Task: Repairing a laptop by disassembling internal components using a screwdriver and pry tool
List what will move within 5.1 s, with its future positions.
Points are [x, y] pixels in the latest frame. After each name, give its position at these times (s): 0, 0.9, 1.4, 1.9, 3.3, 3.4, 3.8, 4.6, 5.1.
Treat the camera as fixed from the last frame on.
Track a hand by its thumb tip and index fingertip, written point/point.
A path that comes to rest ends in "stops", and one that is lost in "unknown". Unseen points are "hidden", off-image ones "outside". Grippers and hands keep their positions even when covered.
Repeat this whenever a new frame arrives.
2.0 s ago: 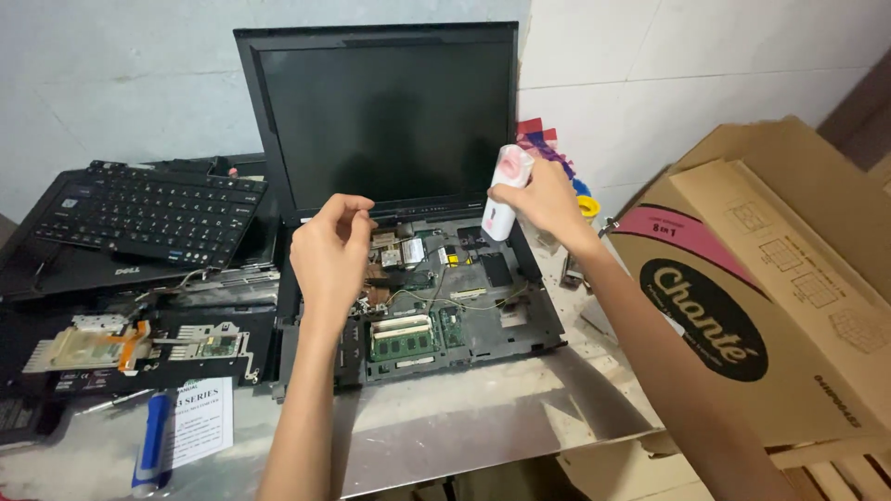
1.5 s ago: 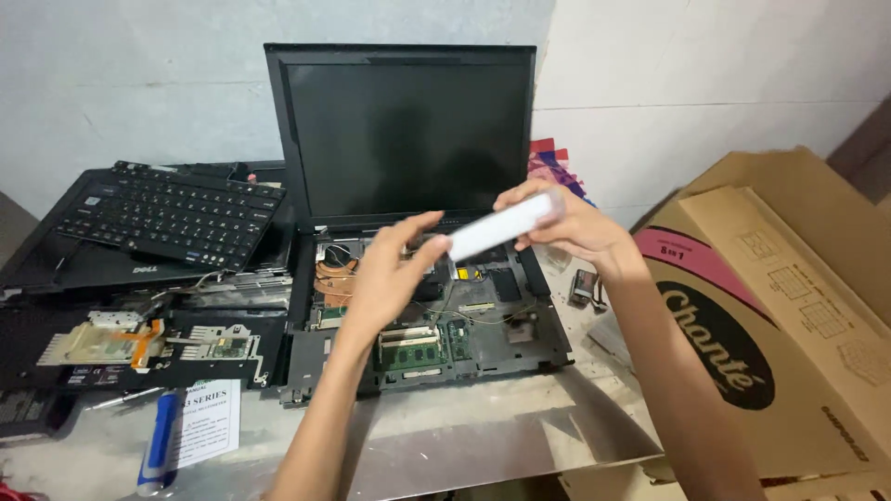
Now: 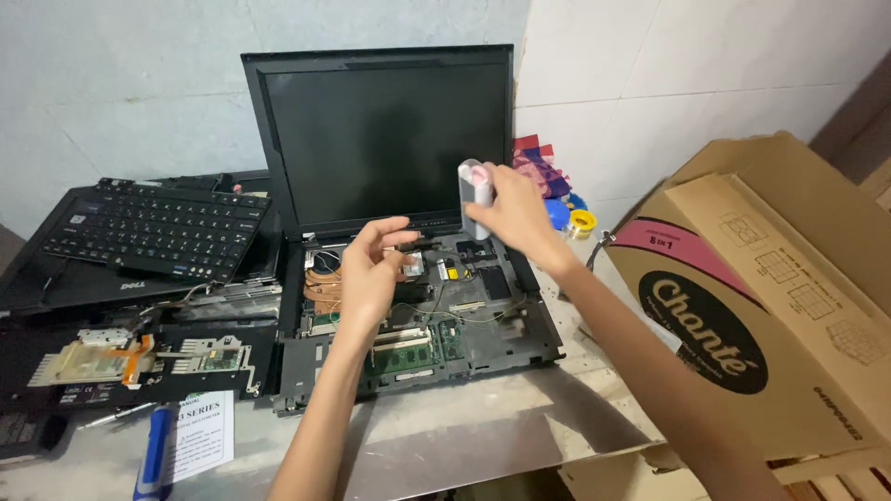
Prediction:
white and pink cleaning brush: [476, 199] [472, 192] [384, 202] [331, 209] [298, 231] [296, 236] [321, 212] [366, 224] [405, 213]
left hand: [399, 261]/[406, 223] [372, 237]/[374, 216] [282, 226]/[276, 210] [225, 232]/[241, 218] [195, 241]/[213, 228] [195, 242]/[213, 229] [194, 243]/[211, 229] [199, 242]/[218, 229] [214, 238]/[229, 226]
right hand: [460, 209]/[479, 173] [463, 206]/[482, 181] [370, 220]/[384, 191] [307, 231]/[324, 199] [264, 249]/[289, 215] [265, 253]/[285, 212] [301, 232]/[321, 195] [350, 226]/[366, 216] [386, 217]/[407, 204]

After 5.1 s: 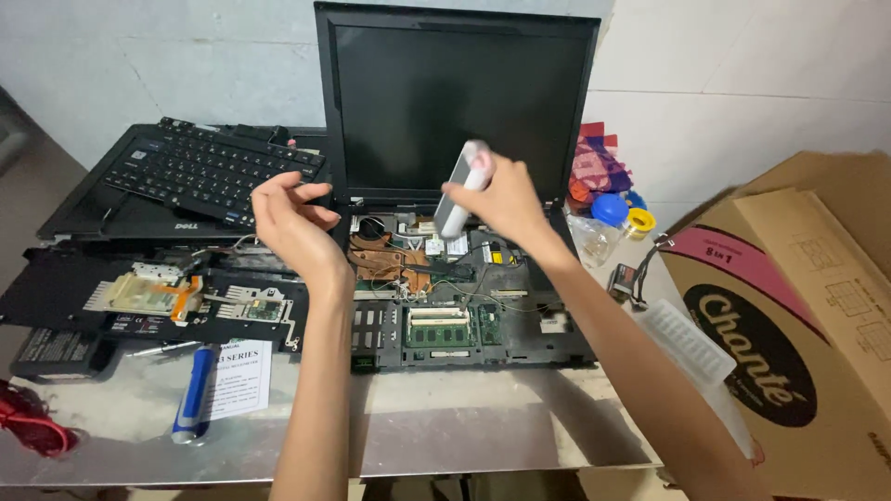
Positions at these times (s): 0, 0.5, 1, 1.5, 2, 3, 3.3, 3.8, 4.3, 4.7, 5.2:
white and pink cleaning brush: [462, 189] [495, 185] [498, 181] [528, 164] [570, 223] [557, 211] [579, 233] [573, 239] [614, 262] [593, 254] [608, 260]
left hand: [275, 190]/[291, 179] [291, 192]/[311, 180] [294, 192]/[317, 182] [291, 187]/[316, 183] [298, 187]/[324, 184] [307, 185]/[335, 183] [307, 185]/[338, 183] [310, 185]/[341, 184] [313, 183]/[345, 184] [318, 184]/[349, 187] [331, 184]/[356, 188]
right hand: [443, 191]/[464, 180] [474, 187]/[498, 174] [482, 196]/[490, 172] [506, 170]/[528, 154] [546, 217]/[569, 205] [542, 213]/[554, 202] [559, 235]/[582, 244] [562, 242]/[580, 238] [592, 264]/[615, 261] [574, 260]/[590, 258] [598, 266]/[620, 262]

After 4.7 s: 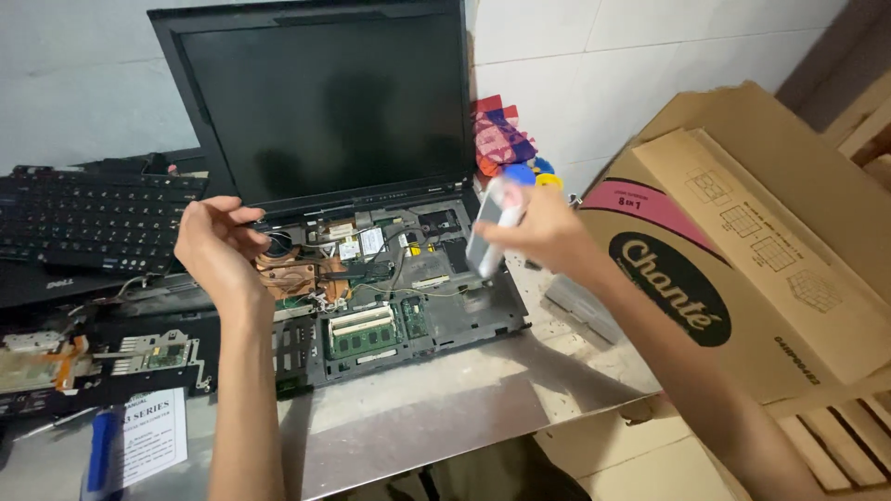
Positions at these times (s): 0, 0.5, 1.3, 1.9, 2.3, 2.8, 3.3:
white and pink cleaning brush: [494, 227] [506, 230] [515, 262] [468, 275] [448, 265] [506, 265] [467, 210]
left hand: [193, 206]/[232, 203] [207, 204]/[238, 203] [406, 284]/[401, 289] [398, 269]/[394, 271] [396, 267]/[393, 269] [396, 268]/[395, 272] [411, 269]/[415, 242]
right hand: [476, 237]/[494, 230] [496, 238]/[519, 230] [511, 290]/[496, 251] [478, 302]/[478, 279] [459, 294]/[455, 273] [508, 291]/[492, 269] [439, 228]/[458, 201]

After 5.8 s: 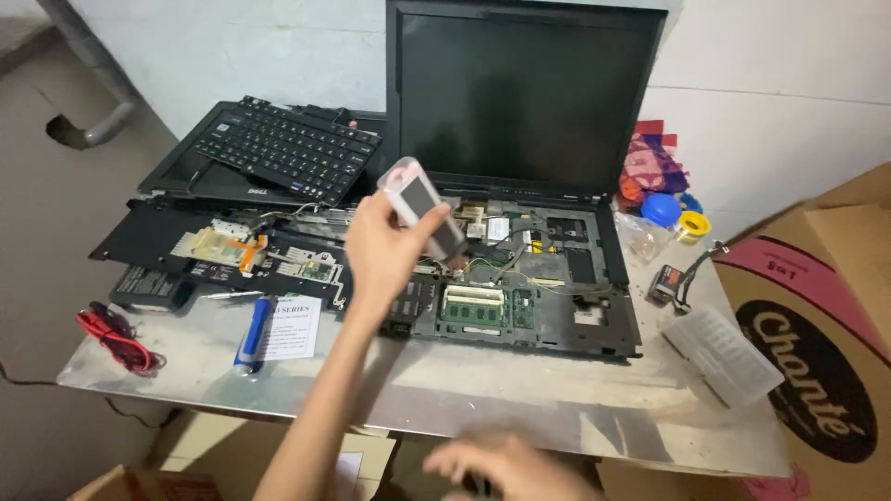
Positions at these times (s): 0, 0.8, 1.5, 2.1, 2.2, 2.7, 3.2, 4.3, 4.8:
white and pink cleaning brush: [422, 210] [316, 276] [310, 356] [360, 364] [361, 365] [381, 364] [422, 351] [492, 350] [441, 335]
left hand: [444, 213]/[420, 204] [348, 270]/[320, 276] [342, 350]/[314, 321] [384, 356]/[358, 330] [387, 358]/[363, 333] [410, 358]/[390, 330] [451, 338]/[434, 318] [525, 343]/[509, 328] [480, 328]/[464, 312]
right hand: [448, 477]/[432, 447] [382, 335]/[382, 282] [393, 337]/[379, 280] [413, 308]/[393, 288] [412, 308]/[395, 289] [420, 315]/[397, 290] [447, 258]/[437, 240] [494, 243]/[492, 235] [494, 241]/[491, 235]

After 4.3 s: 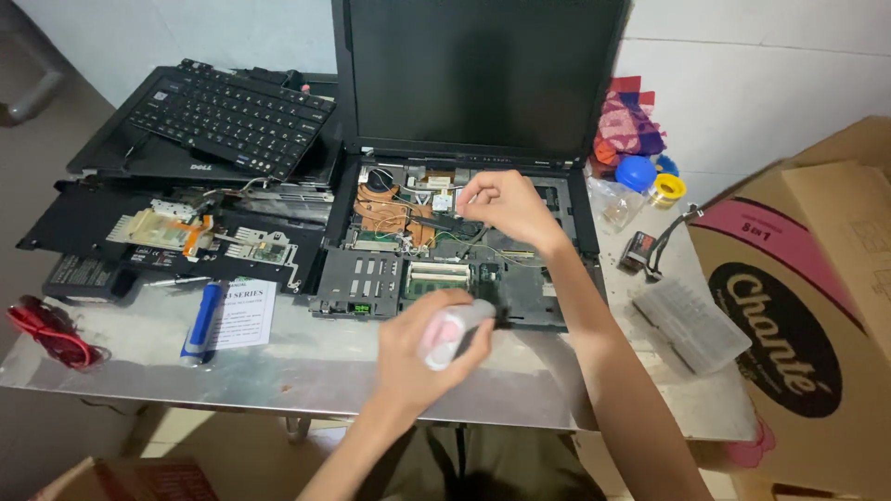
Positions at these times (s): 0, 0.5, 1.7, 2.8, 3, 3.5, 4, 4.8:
white and pink cleaning brush: [455, 330] [400, 317] [314, 257] [356, 229] [360, 227] [364, 204] [305, 188] [312, 167]
left hand: [490, 321]/[472, 306] [442, 307]/[423, 292] [352, 249]/[321, 255] [388, 237]/[355, 235] [392, 238]/[361, 237] [399, 221]/[364, 213] [348, 202]/[304, 199] [347, 172]/[310, 168]
right hand: [462, 214]/[460, 205] [462, 212]/[459, 206] [462, 215]/[461, 207] [455, 223]/[452, 217] [456, 227]/[451, 221] [454, 230]/[449, 225] [434, 222]/[429, 215] [400, 238]/[411, 238]

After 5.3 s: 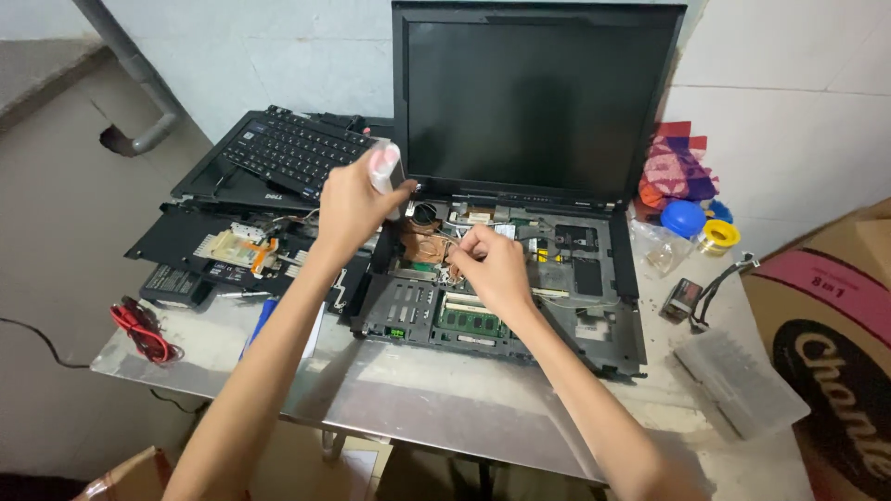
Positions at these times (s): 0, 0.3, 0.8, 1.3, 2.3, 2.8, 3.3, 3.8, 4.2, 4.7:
white and pink cleaning brush: [387, 175] [381, 163] [400, 158] [416, 178] [416, 200] [405, 215] [405, 234] [390, 234] [394, 233] [433, 222]
left hand: [414, 187]/[387, 170] [408, 175]/[383, 165] [428, 167]/[402, 151] [438, 182]/[415, 168] [444, 213]/[419, 189] [438, 234]/[411, 208] [440, 236]/[408, 222] [425, 244]/[392, 226] [431, 233]/[403, 227] [470, 234]/[438, 221]
right hand: [451, 256]/[458, 261] [451, 258]/[459, 260] [457, 256]/[464, 261] [459, 261]/[467, 264] [463, 260]/[470, 264] [462, 263]/[470, 264] [455, 272]/[453, 268] [454, 280]/[452, 275] [468, 265]/[461, 253] [496, 230]/[490, 217]

